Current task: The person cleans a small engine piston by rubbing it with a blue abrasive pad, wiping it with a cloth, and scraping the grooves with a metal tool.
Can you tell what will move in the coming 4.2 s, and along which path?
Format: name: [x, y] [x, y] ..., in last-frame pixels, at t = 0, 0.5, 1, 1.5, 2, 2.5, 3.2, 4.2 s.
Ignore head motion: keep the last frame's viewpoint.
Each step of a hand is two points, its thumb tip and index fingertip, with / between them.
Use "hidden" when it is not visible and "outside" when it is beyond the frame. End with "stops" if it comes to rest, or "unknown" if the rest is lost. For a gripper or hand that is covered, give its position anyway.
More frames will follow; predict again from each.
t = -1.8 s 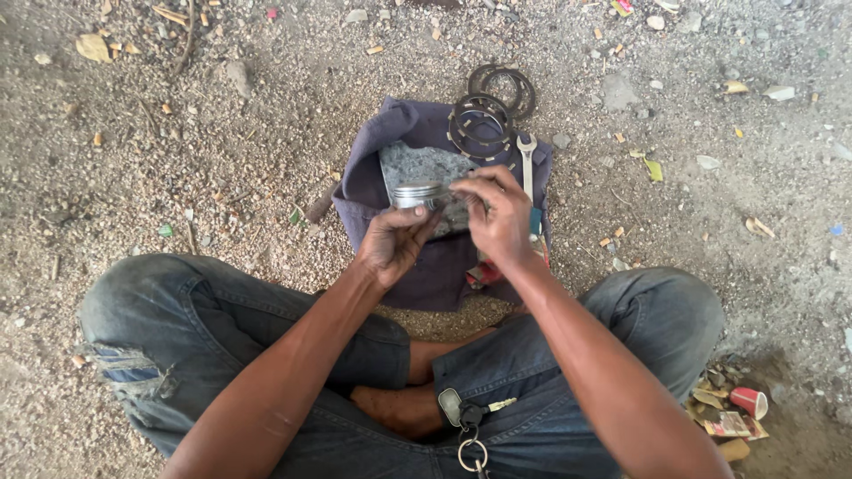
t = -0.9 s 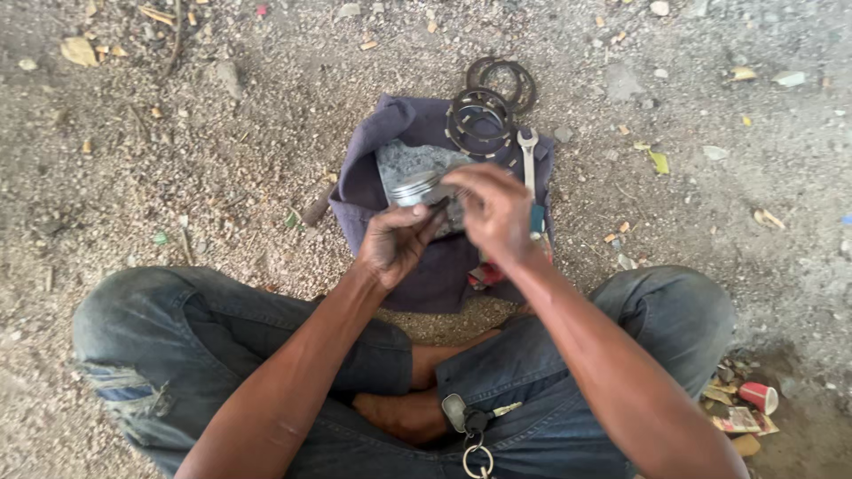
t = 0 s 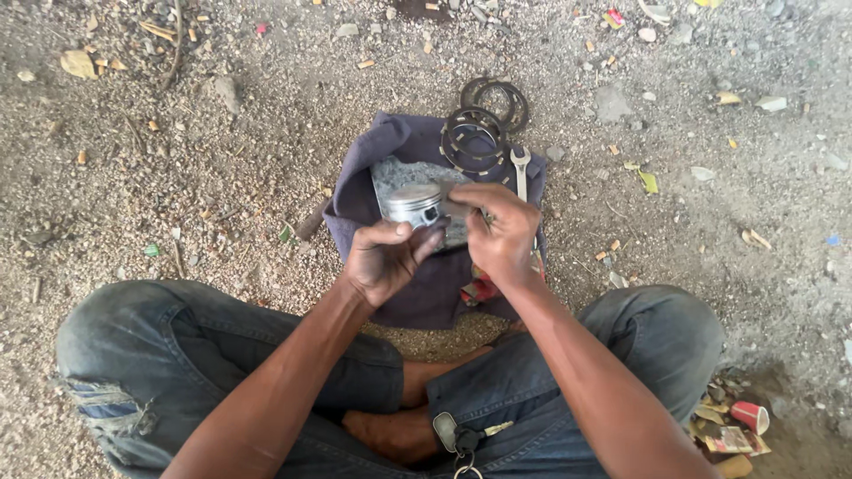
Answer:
small silver engine piston: [415, 206] [424, 209] [410, 217] [435, 241] [438, 217] [449, 237] [428, 236] [411, 195]
flat metal hacksaw blade piece: [453, 201] [458, 201] [433, 215] [456, 224] [465, 243] [464, 240] [456, 229] [447, 212]
left hand: [407, 226]/[428, 201] [416, 222]/[432, 205] [436, 238]/[398, 204] [417, 262]/[436, 223] [415, 235]/[438, 213] [420, 255]/[443, 247] [426, 268]/[427, 216] [383, 195]/[416, 193]
right hand: [474, 209]/[459, 193] [476, 212]/[458, 193] [435, 226]/[432, 210] [451, 217]/[454, 207] [464, 223]/[459, 211] [461, 225]/[457, 225] [450, 213]/[453, 211] [457, 210]/[452, 203]

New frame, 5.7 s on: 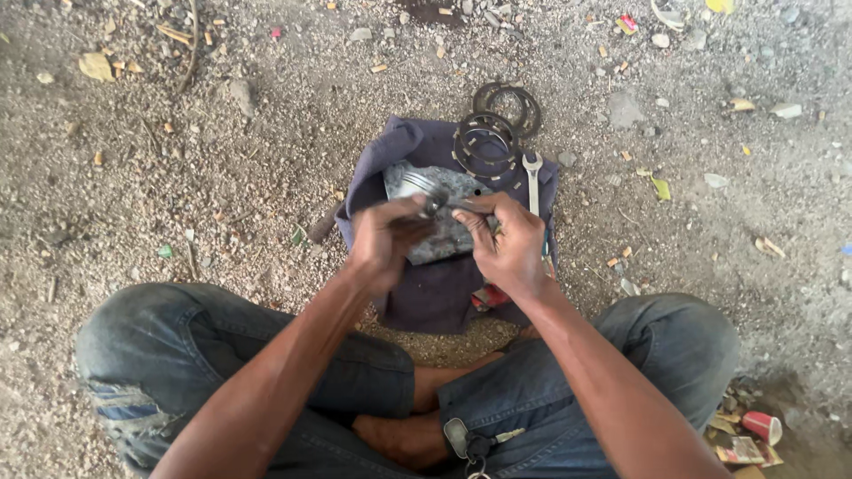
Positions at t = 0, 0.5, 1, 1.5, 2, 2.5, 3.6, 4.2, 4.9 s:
small silver engine piston: [421, 194] [419, 213] [421, 213] [420, 214] [421, 213] [421, 215] [404, 196] [396, 197] [417, 218]
flat metal hacksaw blade piece: [462, 208] [459, 208] [443, 209] [446, 211] [445, 209] [438, 205] [439, 206] [429, 205] [430, 200]
left hand: [416, 196]/[427, 202] [433, 231]/[410, 203] [428, 228]/[410, 203] [430, 228]/[407, 205] [433, 228]/[405, 204] [433, 230]/[404, 212] [420, 210]/[393, 197] [395, 186]/[401, 193] [411, 198]/[413, 215]
right hand: [466, 212]/[472, 205] [468, 230]/[464, 190] [453, 230]/[451, 197] [453, 231]/[450, 199] [451, 229]/[450, 201] [449, 227]/[443, 199] [454, 235]/[448, 205] [452, 232]/[439, 204] [444, 232]/[436, 198]

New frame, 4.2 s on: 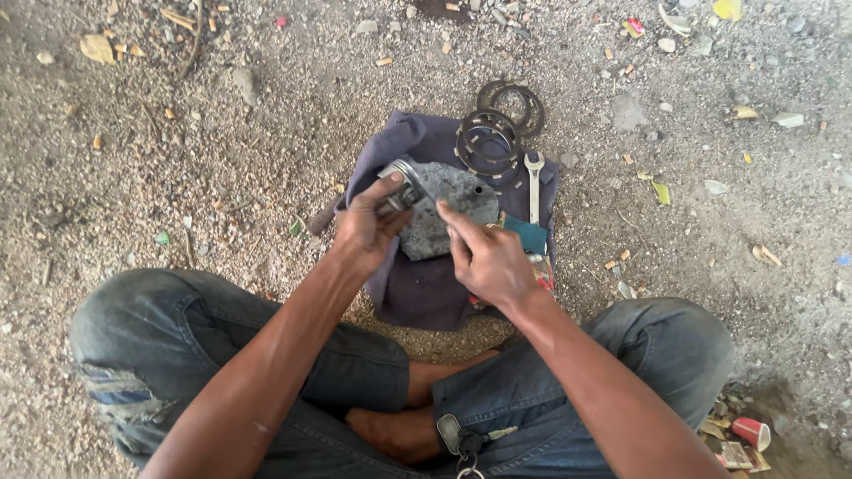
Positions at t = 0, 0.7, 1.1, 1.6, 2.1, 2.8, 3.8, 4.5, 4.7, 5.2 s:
small silver engine piston: [398, 189] [418, 211] [418, 212] [404, 201] [408, 215] [409, 207] [418, 216] [414, 204] [415, 204] [427, 213]
left hand: [398, 178]/[403, 186] [413, 190]/[414, 208] [413, 190]/[407, 202] [396, 179]/[396, 200] [398, 185]/[419, 215] [391, 178]/[419, 215] [405, 198]/[427, 216] [395, 189]/[426, 212] [392, 187]/[427, 216] [436, 200]/[408, 203]

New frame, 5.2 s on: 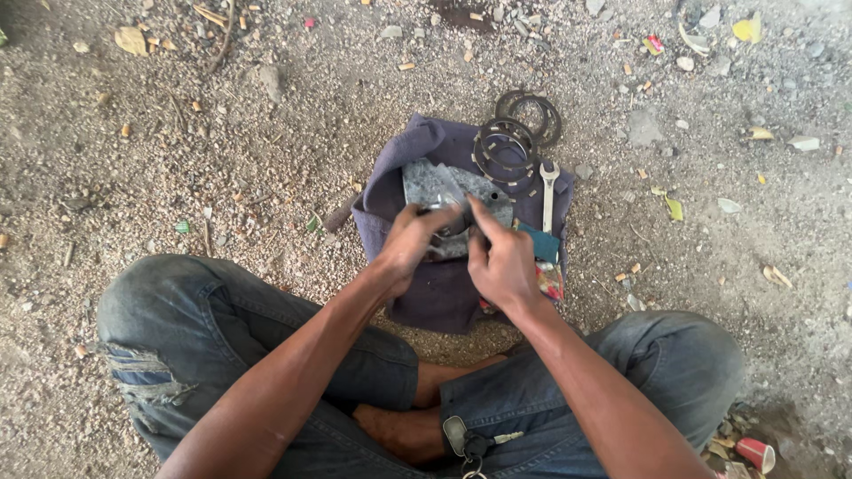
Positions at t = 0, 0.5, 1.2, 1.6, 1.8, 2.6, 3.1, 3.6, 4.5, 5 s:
small silver engine piston: [446, 220] [443, 221] [420, 202] [447, 224] [445, 222] [435, 204] [426, 193] [431, 195] [443, 193] [444, 202]
flat metal hacksaw blade piece: [459, 197] [454, 197] [444, 199] [456, 191] [454, 190] [452, 202] [453, 197] [465, 201] [476, 190] [469, 201]
left hand: [456, 207]/[427, 209] [450, 216]/[432, 221] [414, 182]/[418, 191] [428, 198]/[436, 202] [435, 199]/[446, 206] [417, 184]/[443, 204] [400, 170]/[432, 206] [402, 172]/[447, 205] [412, 177]/[458, 213] [417, 182]/[436, 216]

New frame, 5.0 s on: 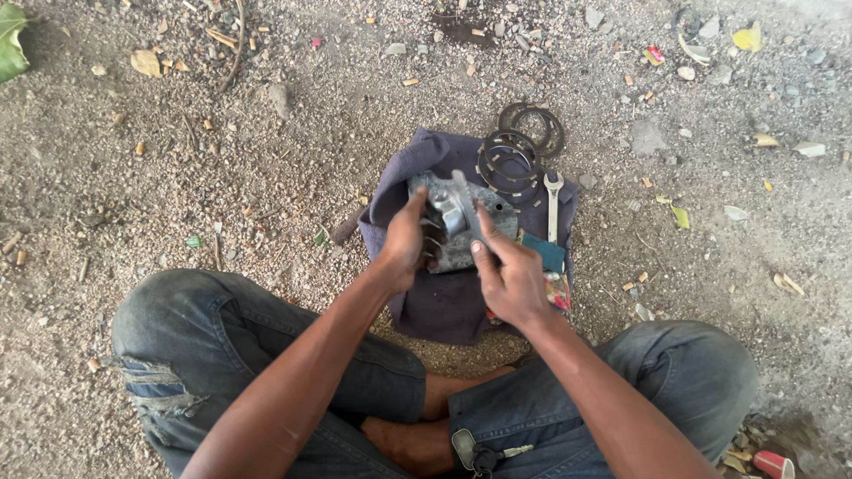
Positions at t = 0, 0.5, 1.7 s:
left hand: [419, 192]/[438, 225] [468, 221]/[444, 220] [443, 203]/[433, 219]

